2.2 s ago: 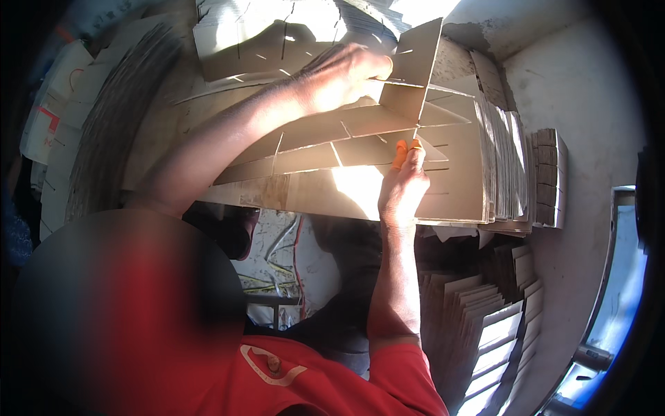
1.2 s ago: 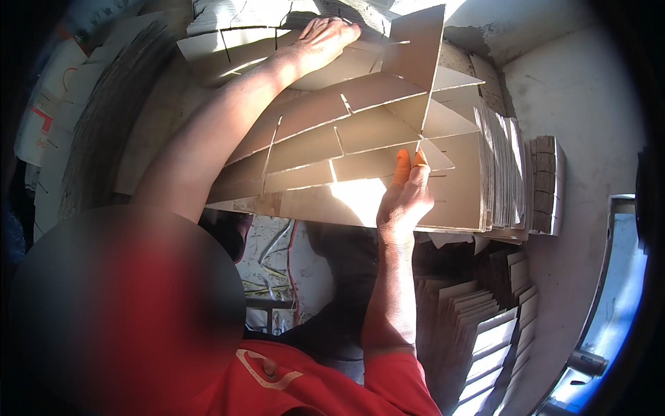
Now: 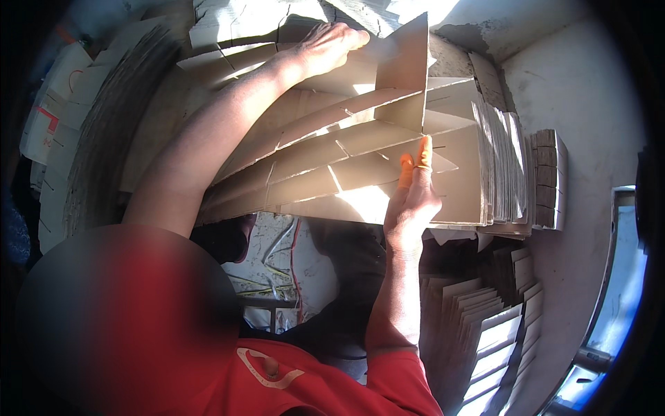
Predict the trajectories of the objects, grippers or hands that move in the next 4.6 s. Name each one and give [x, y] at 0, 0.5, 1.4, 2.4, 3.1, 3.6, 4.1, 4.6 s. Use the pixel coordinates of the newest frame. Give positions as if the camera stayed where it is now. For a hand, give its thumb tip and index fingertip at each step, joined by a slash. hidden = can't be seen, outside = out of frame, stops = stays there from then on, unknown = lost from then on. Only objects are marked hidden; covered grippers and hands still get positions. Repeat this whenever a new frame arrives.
cardboard partition grid: [348, 135] [338, 140] [303, 139] [292, 134] [265, 122] [258, 119] [263, 114] [285, 122]
long slotted cardboard strip: [291, 60] [292, 62] [298, 78] [270, 71] hidden hidden hidden hidden
short slotted cardboard panel: [457, 177] [457, 177] [457, 177] [520, 136] [380, 130] [358, 124] [332, 126] [326, 146]
left hand: [341, 46]/[343, 44] [345, 55]/[346, 52] [269, 114]/[270, 94] [266, 156]/[254, 151] [280, 174]/[278, 162] [287, 165]/[280, 161] [289, 162]/[287, 154] [284, 161]/[281, 153]
right hand: [408, 164]/[429, 135] [404, 168]/[420, 142] [432, 164]/[433, 159] [528, 170]/[544, 161] [443, 141]/[464, 94] [414, 128]/[424, 76] [378, 155]/[383, 90] [361, 173]/[366, 113]

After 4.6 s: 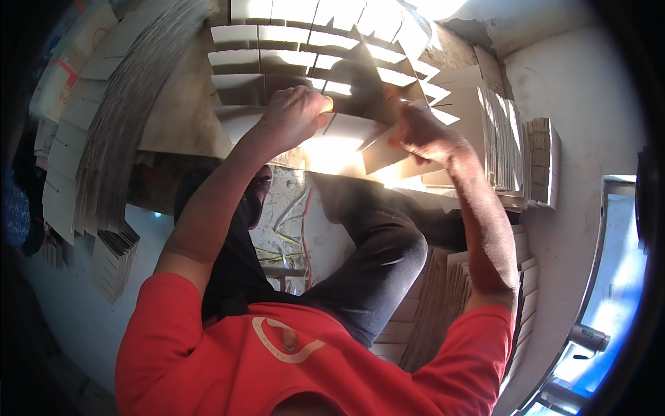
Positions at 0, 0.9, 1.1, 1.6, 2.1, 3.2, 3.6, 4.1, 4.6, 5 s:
cardboard partition grid: [327, 85] [340, 101] [336, 99] [315, 88] [302, 83] [329, 96] [333, 99] [327, 95] [269, 88] [265, 87]
short slotted cardboard panel: [372, 104] [379, 115] [379, 112] hidden hidden [379, 111] [383, 115] [380, 108] hidden hidden
short slotted cardboard panel: [459, 114] [468, 130] [471, 125] [404, 69] [359, 66] [328, 102] [331, 104] [330, 103] hidden hidden
short slotted cardboard panel: hidden hidden hidden hidden hidden [460, 117] [460, 126] [502, 58] [322, 45] [317, 49]
left hand: [324, 119]/[321, 112] [295, 120]/[296, 94] [296, 123]/[295, 99] [292, 121]/[293, 112] [298, 119]/[299, 111] [299, 123]/[300, 99] [283, 118]/[280, 90] [248, 125]/[250, 101] [251, 120]/[245, 119] [254, 117]/[252, 116]
right hand: [391, 134]/[396, 85] [483, 150]/[493, 161] [498, 140]/[499, 153] [477, 86]/[492, 63] [416, 77]/[433, 53] [477, 132]/[486, 120] [479, 153]/[489, 152] [529, 101]/[543, 92] [368, 44]/[375, 12] [363, 43]/[372, 7]

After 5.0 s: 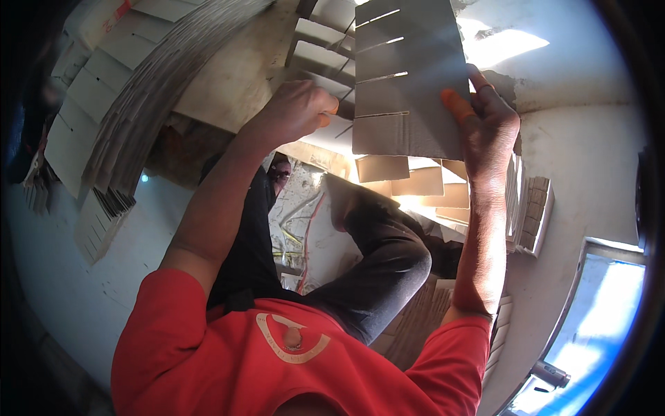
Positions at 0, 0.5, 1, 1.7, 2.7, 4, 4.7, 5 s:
cardboard partition grid: [343, 94] [342, 94] [337, 79] [381, 92] [365, 123] [156, 30] [178, 26] [178, 26]
short slotted cardboard panel: [408, 81] [404, 83] [392, 77] [353, 90] hidden hidden hidden hidden
short slotted cardboard panel: hidden hidden hidden [484, 171] [484, 171] [469, 177] [534, 138] [507, 114]
left hand: [323, 117]/[322, 116] [323, 121]/[323, 114] [326, 121]/[328, 114] [331, 117]/[331, 113] [334, 111]/[348, 96] [144, 40]/[143, 18] [366, 56]/[377, 38] [414, 61]/[429, 52]
right hand: [452, 96]/[467, 68] [445, 99]/[460, 69] [429, 97]/[442, 62] [367, 125]/[371, 81] [387, 148]/[392, 141] [477, 200]/[493, 199] [518, 167]/[537, 170] [490, 152]/[513, 150]

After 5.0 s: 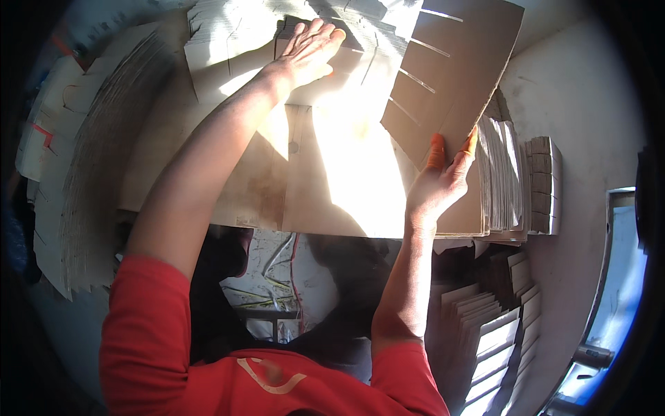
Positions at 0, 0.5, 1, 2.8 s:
short slotted cardboard panel: [452, 78] [450, 80] [411, 88] [412, 77]
long slotted cardboard strip: [291, 68] [283, 72] [276, 105] [310, 162]
long slotted cardboard strip: hidden hidden [277, 64] [276, 86]
left hand: [321, 63]/[333, 44] [327, 62]/[337, 61] [345, 112]/[335, 105] [352, 97]/[351, 93]
right hand: [442, 142]/[475, 127] [444, 138]/[478, 121] [418, 140]/[448, 112] [415, 148]/[429, 127]

